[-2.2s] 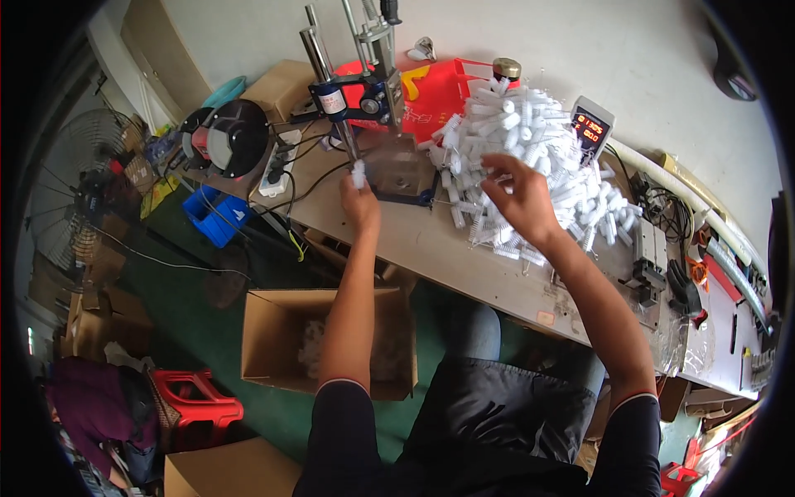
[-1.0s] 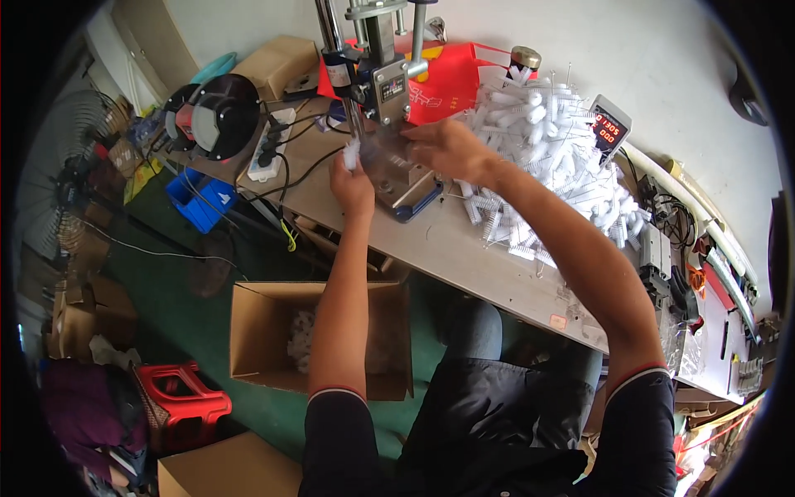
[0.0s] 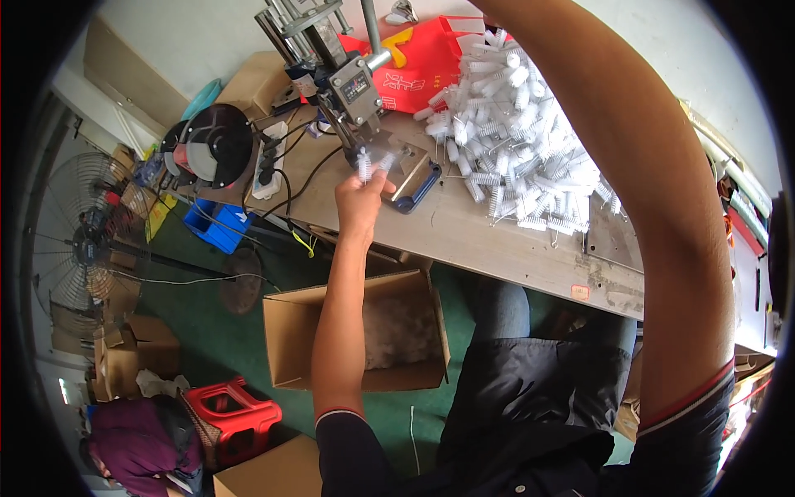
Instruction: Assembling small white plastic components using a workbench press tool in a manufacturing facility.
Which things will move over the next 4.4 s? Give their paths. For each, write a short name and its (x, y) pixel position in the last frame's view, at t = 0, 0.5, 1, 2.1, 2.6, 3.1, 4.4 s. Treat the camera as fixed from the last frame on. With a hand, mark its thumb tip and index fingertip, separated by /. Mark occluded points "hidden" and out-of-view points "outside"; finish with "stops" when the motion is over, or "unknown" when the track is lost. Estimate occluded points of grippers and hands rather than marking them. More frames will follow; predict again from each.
press lever with black grip: (369, 15) (439, 57) (445, 99) (429, 112) (434, 35) outside outside
bunch of small white brushes: (371, 165) (370, 160) (368, 159) (359, 158) (351, 216) hidden hidden
left hand: (383, 173)/(383, 166) (381, 169)/(382, 162) (376, 168)/(377, 164) (371, 168)/(372, 165) (359, 222)/(361, 219) (374, 320)/(367, 309) (538, 227)/(539, 216)
right hand: outside (467, 61)/(473, 48) (456, 124)/(478, 121) (459, 143)/(464, 136) (498, 76)/(507, 46) (588, 233)/(590, 231) (598, 243)/(596, 236)

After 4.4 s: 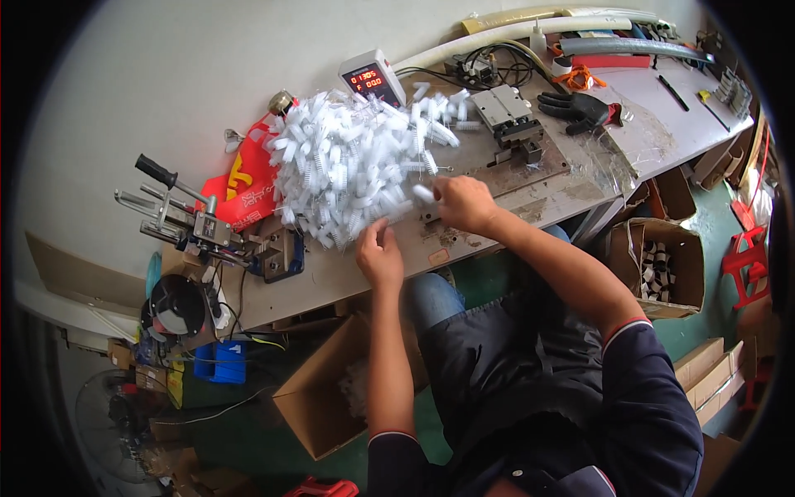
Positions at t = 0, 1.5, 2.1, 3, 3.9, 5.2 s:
small white wire brush: (424, 194) (524, 160) (523, 159) (520, 154) (517, 166) (515, 177)
left hand: (389, 231)/(385, 222) (461, 152)/(462, 145) (462, 149)/(463, 143) (491, 166)/(486, 160) (491, 169)/(487, 168) (512, 190)/(514, 172)
right hand: (442, 205)/(440, 200) (535, 182)/(539, 186) (534, 178)/(539, 182) (525, 176)/(534, 184) (528, 174)/(527, 162) (524, 177)/(523, 170)

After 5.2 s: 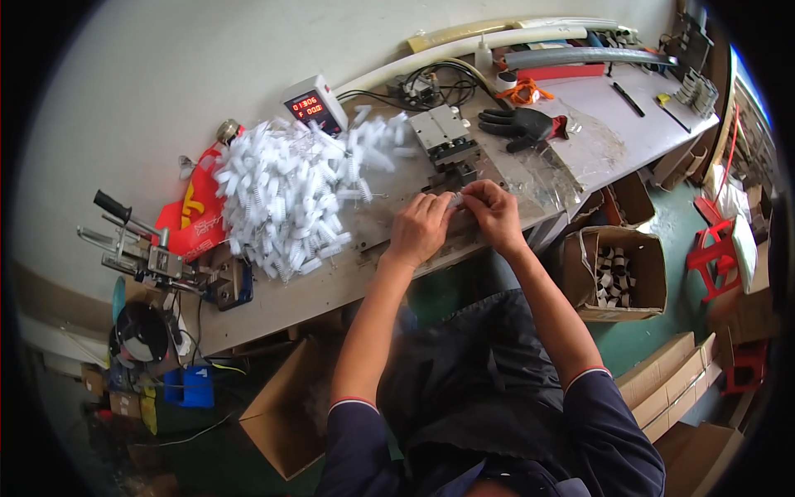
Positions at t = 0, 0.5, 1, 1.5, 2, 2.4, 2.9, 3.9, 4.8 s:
small white wire brush: (455, 200) (453, 203) (388, 195) (406, 193) (314, 198) (332, 210) (392, 211) (405, 223) (404, 183)
small white wire brush: hidden hidden hidden hidden hidden hidden hidden (436, 210) (464, 181)
left hand: (452, 213)/(453, 195) (437, 211)/(450, 193) (382, 206)/(381, 199) (392, 194)/(393, 186) (329, 181)/(330, 185) (338, 197)/(339, 196) (382, 216)/(378, 206) (391, 224)/(402, 198) (385, 192)/(390, 165)
right hand: (465, 199)/(463, 192) (464, 201)/(461, 196) (459, 197)/(461, 193) (460, 201)/(463, 198) (458, 204)/(461, 201) (417, 206)/(417, 211) (386, 179)/(378, 189) (449, 228)/(452, 229) (473, 195)/(477, 201)

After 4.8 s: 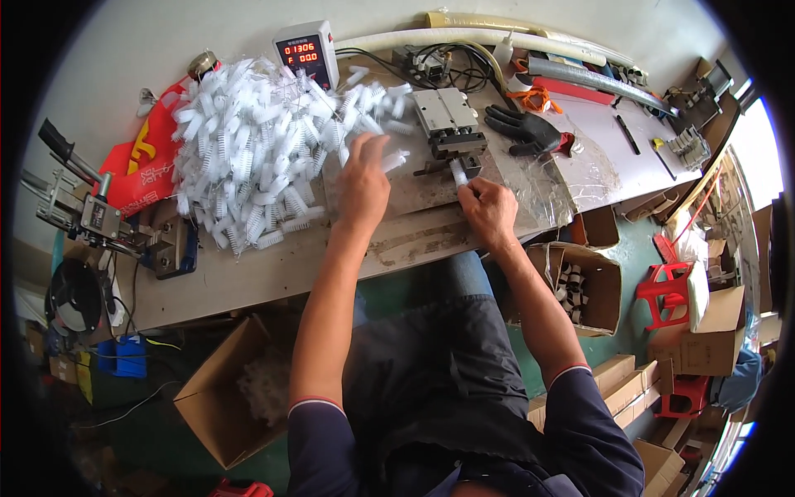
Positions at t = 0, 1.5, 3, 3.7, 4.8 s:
small white wire brush: (395, 160) (439, 184) (419, 194) (365, 191) (388, 154)
small white wire brush: (458, 173) hidden (422, 171) (366, 188) (392, 152)
left hand: (370, 166)/(385, 137) (422, 175)/(426, 165) (412, 182)/(413, 168) (357, 195)/(354, 185) (395, 157)/(391, 147)
right hand: (467, 190)/(467, 196) (465, 176)/(467, 185) (457, 177)/(454, 164) (450, 181)/(448, 175) (461, 190)/(461, 197)

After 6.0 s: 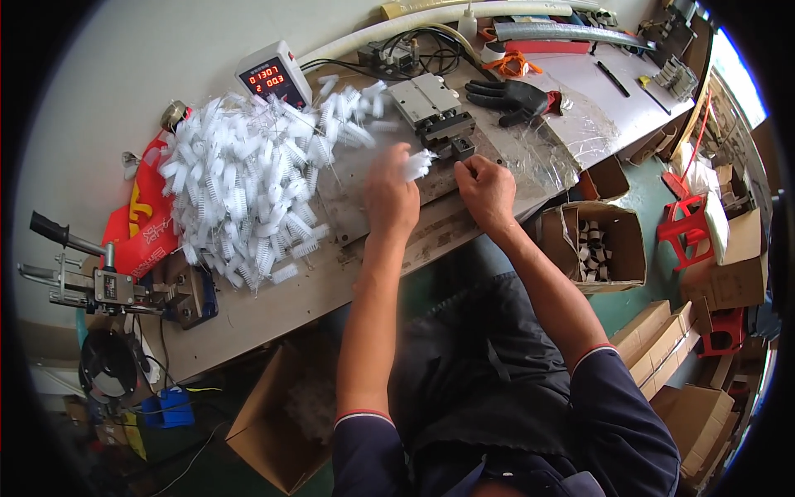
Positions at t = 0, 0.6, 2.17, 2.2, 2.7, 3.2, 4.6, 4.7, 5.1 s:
press lever with black grip: (53, 231) (53, 231) (53, 231) (53, 231) (53, 231) (95, 252) (164, 222) stops
small white wire brush: (417, 165) (433, 170) (353, 240) (319, 261) (179, 313) (178, 297) (168, 305) stops
small white wire brush: (419, 162) (435, 166) hidden hidden hidden hidden hidden hidden hidden
left hand: (403, 156)/(404, 147) (419, 170)/(418, 161) (361, 248)/(369, 250) (333, 262)/(345, 268) (192, 311)/(194, 304) (189, 302)/(188, 291) (183, 307)/(185, 298) stops
right hand: (460, 166)/(464, 171) (456, 165)/(461, 170) (412, 213)/(402, 211) (399, 223)/(389, 220) (186, 220)/(187, 213) (54, 204)/(40, 191) (169, 232)/(181, 211) (171, 233)/(183, 210) (190, 225)/(193, 213)

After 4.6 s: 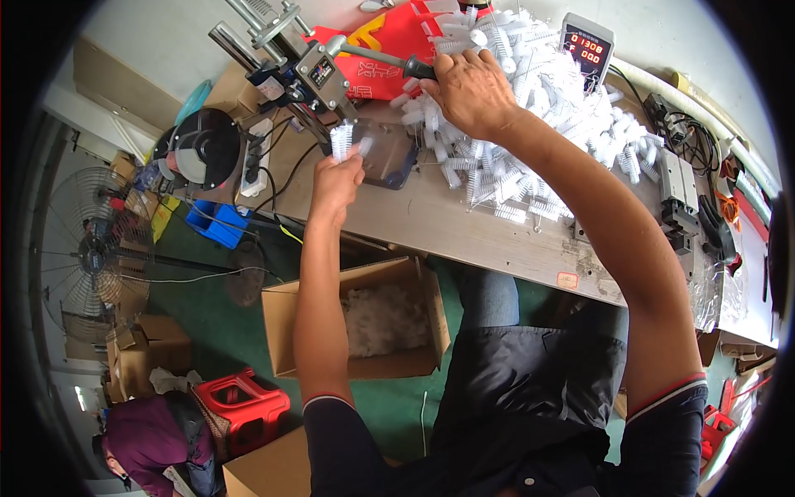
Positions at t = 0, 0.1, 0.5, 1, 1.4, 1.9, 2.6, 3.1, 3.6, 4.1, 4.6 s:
press lever with black grip: (417, 68) (419, 68) (411, 74) (405, 56) (426, 32) outside stops
small white wire brush: (342, 140) (340, 140) (337, 142) (337, 152) (330, 236) hidden hidden hidden hidden hidden hidden
small white wire brush: (511, 214) (511, 214) (511, 214) (511, 214) (511, 214) (511, 214) (518, 220) (639, 265) (667, 254) (670, 241) (671, 239)
left hand: (360, 155)/(364, 148) (358, 157)/(364, 150) (360, 156)/(363, 150) (353, 162)/(360, 161) (347, 239)/(349, 231) (366, 317)/(359, 308) (483, 232)/(484, 224) (610, 274)/(606, 251) (625, 215)/(622, 202) (623, 206)/(623, 196) (630, 212)/(632, 202)
right hand: (423, 82)/(447, 75) (424, 84)/(449, 77) (439, 93)/(448, 87) (447, 72)/(447, 57) (478, 56)/(460, 21) (572, 199)/(574, 197) (587, 267)/(590, 260) (614, 273)/(607, 273) (657, 270)/(654, 270) (665, 258)/(662, 261) (668, 255)/(665, 259)

